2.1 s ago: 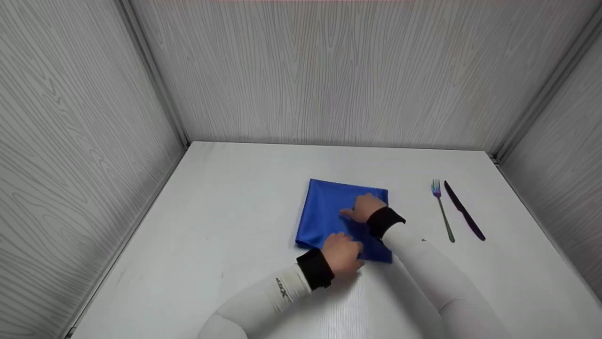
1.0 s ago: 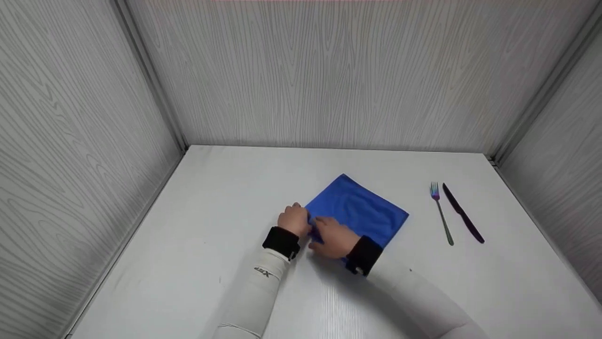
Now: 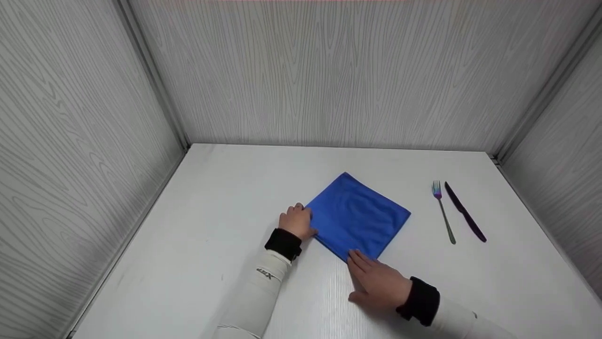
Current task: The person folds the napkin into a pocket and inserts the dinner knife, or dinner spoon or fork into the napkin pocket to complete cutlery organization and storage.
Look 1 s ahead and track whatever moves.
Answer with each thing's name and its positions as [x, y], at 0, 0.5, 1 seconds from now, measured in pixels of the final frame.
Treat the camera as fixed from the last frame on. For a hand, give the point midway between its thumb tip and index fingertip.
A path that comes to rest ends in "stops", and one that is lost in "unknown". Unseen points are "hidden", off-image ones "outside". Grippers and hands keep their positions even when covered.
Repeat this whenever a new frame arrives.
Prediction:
right hand: [344, 273] [357, 284] [356, 269]

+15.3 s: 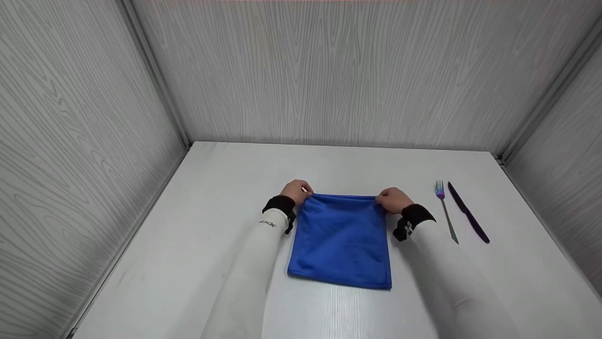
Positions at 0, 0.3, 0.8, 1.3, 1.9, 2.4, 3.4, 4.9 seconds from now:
blue cloth napkin: [341, 238] [342, 239] [342, 239] [346, 236] [347, 235] [348, 235] [347, 235] [342, 217]
left hand: [307, 187] [311, 188] [312, 195] [310, 192] [310, 192] [308, 192] [324, 205] [317, 233]
right hand: [374, 196] [376, 192] [374, 202] [373, 194] [376, 197] [379, 198] [362, 198] [364, 221]

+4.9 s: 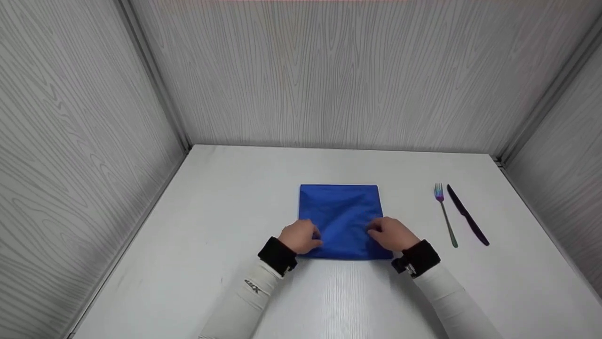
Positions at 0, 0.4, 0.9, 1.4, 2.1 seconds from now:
right hand: [363, 224] [364, 226] [364, 227] [362, 239] [372, 225]

